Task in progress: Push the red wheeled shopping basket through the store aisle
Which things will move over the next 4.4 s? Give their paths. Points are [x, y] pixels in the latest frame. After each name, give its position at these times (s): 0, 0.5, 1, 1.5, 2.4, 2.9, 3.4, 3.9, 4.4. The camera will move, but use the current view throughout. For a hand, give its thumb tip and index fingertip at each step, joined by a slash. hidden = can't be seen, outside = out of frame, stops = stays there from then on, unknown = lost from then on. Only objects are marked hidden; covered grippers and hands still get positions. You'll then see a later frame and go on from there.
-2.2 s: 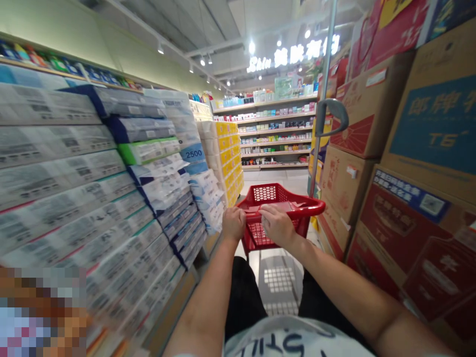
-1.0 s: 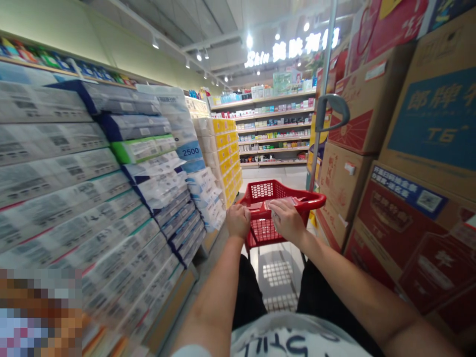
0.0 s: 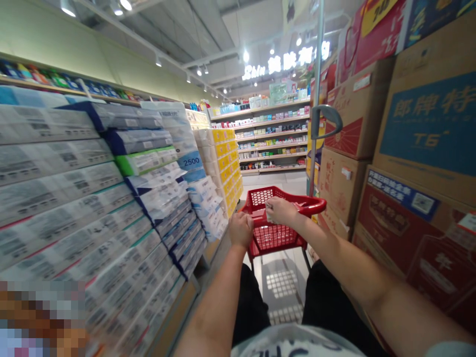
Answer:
crumpled white wipe: [268, 212] [268, 211] [260, 211] [259, 213] [257, 218] [259, 218] [261, 218] [261, 220] [259, 216]
right hand: [269, 208]/[268, 210] [269, 207]/[269, 207] [259, 210]/[261, 211] unknown

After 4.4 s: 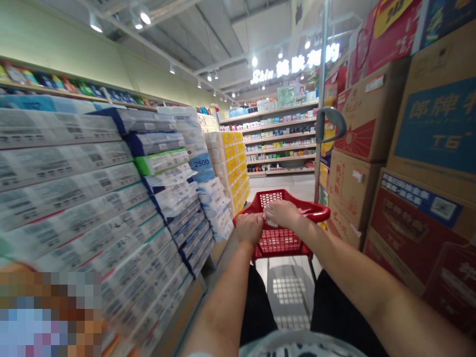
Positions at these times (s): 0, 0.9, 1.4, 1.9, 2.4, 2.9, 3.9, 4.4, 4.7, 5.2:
left hand: [260, 216]/[259, 223] [264, 212]/[263, 213] [255, 215]/[253, 214] [262, 214]/[259, 216] [273, 213]/[270, 217] [272, 213]/[267, 219] [268, 215]/[264, 218] [270, 216]/[266, 213] [269, 218]/[266, 216] [269, 221]/[267, 214]
right hand: [266, 211]/[270, 213] [264, 207]/[267, 214] [260, 210]/[266, 215] [264, 210]/[274, 214] [272, 213]/[278, 215] [274, 213]/[279, 213] [273, 210]/[279, 214] [278, 208]/[280, 214] stops

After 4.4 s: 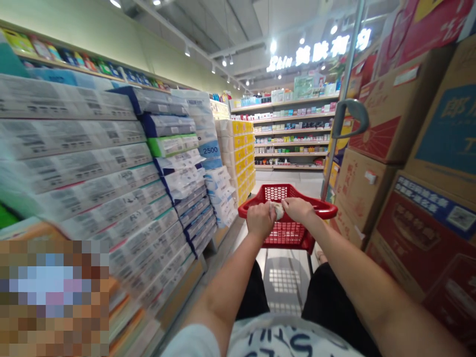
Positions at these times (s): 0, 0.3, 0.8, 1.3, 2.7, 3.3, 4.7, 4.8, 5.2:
crumpled white wipe: [277, 211] [274, 207] [275, 207] [275, 207] [278, 209] [277, 211] [291, 215] stops
left hand: [273, 207]/[269, 204] [271, 209]/[269, 206] [271, 212]/[270, 205] [270, 204]/[265, 209] [273, 207]/[268, 205] [272, 207]/[267, 207] [287, 215]/[288, 204] stops
right hand: [282, 200]/[283, 207] [282, 200]/[283, 206] [283, 201]/[283, 206] [283, 201]/[283, 207] [283, 201]/[284, 206] [283, 202]/[283, 208] [291, 207]/[290, 206] stops

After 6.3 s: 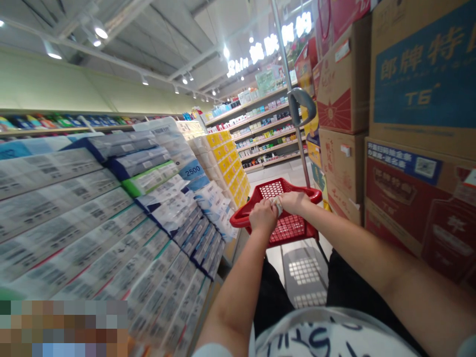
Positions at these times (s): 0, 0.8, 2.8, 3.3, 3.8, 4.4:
crumpled white wipe: [277, 206] [287, 207] hidden [270, 213] [272, 210] [270, 210]
left hand: [274, 206]/[271, 205] [285, 209]/[279, 198] [257, 197]/[259, 205] [258, 200]/[260, 206] stops
right hand: [279, 201]/[280, 203] [294, 197]/[295, 200] unknown

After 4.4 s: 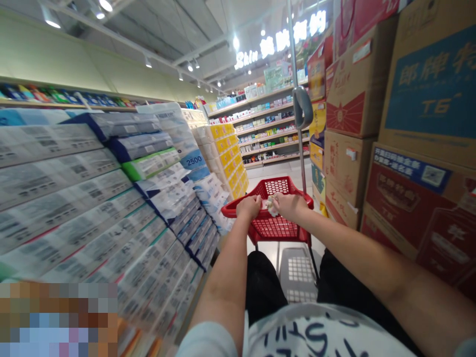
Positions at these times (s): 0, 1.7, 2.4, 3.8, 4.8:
crumpled white wipe: [272, 205] [277, 215] [272, 208] [270, 208] [278, 205]
right hand: [273, 201]/[278, 201] [276, 212]/[283, 208] [274, 209]/[280, 209] [272, 210]/[274, 202] [283, 214]/[279, 209]

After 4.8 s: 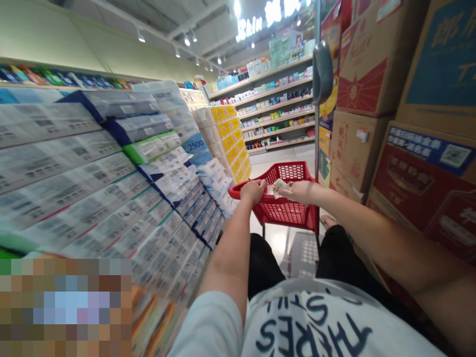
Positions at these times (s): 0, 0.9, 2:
left hand: [264, 180]/[265, 187] [273, 177]/[269, 184] [274, 186]/[270, 189]
right hand: [286, 196]/[282, 192] [291, 189]/[284, 180] [273, 192]/[277, 192]

